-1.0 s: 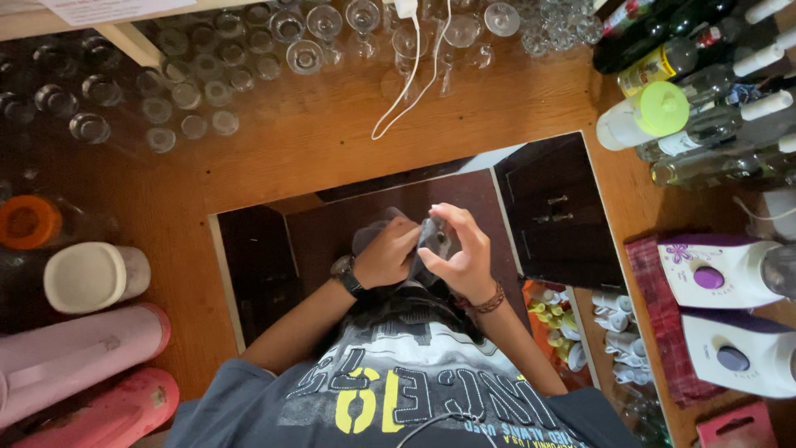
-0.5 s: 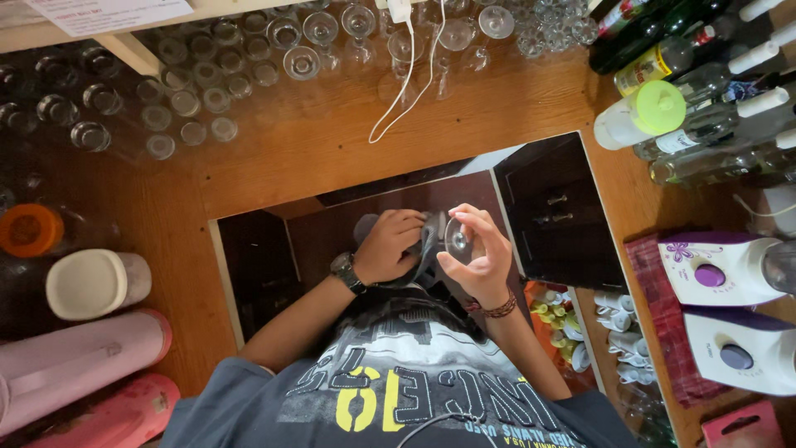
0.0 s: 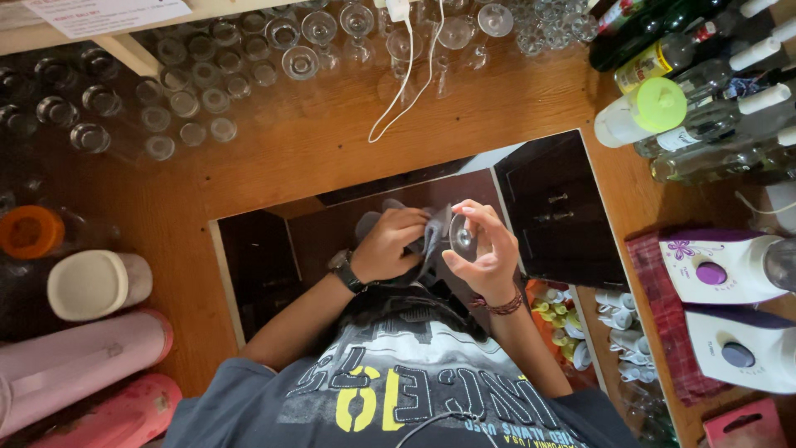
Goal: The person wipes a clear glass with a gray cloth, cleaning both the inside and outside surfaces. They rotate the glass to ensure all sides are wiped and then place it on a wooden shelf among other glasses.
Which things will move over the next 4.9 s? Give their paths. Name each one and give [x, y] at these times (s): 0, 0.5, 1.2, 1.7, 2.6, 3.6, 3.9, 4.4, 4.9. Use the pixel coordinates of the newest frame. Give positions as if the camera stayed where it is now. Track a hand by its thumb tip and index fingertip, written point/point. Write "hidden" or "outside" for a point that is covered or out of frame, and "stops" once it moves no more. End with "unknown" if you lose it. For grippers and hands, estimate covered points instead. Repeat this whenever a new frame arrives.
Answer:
clear stemmed wine glass: [442, 233] [439, 234] [428, 245] [393, 205] [377, 213] [375, 220] [368, 224] [384, 220] [381, 220]
gray cloth: [405, 234] [415, 240] [394, 237] [372, 218] [344, 203] [327, 196] [325, 197] [339, 209] [345, 210]
left hand: [416, 253]/[426, 232] [417, 247]/[425, 219] [396, 227]/[422, 216] [314, 199]/[375, 177] [320, 189]/[350, 181] [326, 193]/[329, 166] [322, 191]/[331, 177] [329, 191]/[346, 205] [327, 191]/[344, 208]
right hand: [445, 253]/[464, 210] [445, 254]/[467, 208] [499, 224]/[503, 193] [435, 230]/[451, 211] [430, 234]/[427, 219] [444, 227]/[425, 223] [407, 267]/[418, 240] [436, 248]/[438, 227] [423, 259]/[430, 236]

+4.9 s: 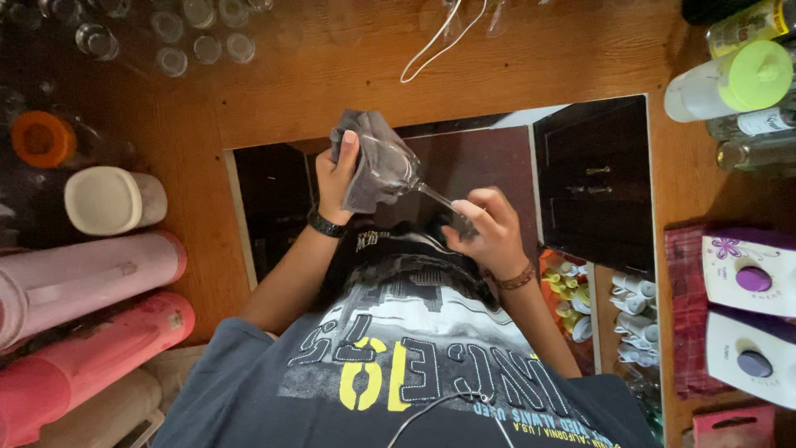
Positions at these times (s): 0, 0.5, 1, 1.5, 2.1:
right hand: [446, 225]/[459, 202] [459, 217]/[459, 190] [464, 200]/[447, 186] [430, 235]/[444, 190] [460, 206]/[444, 190]

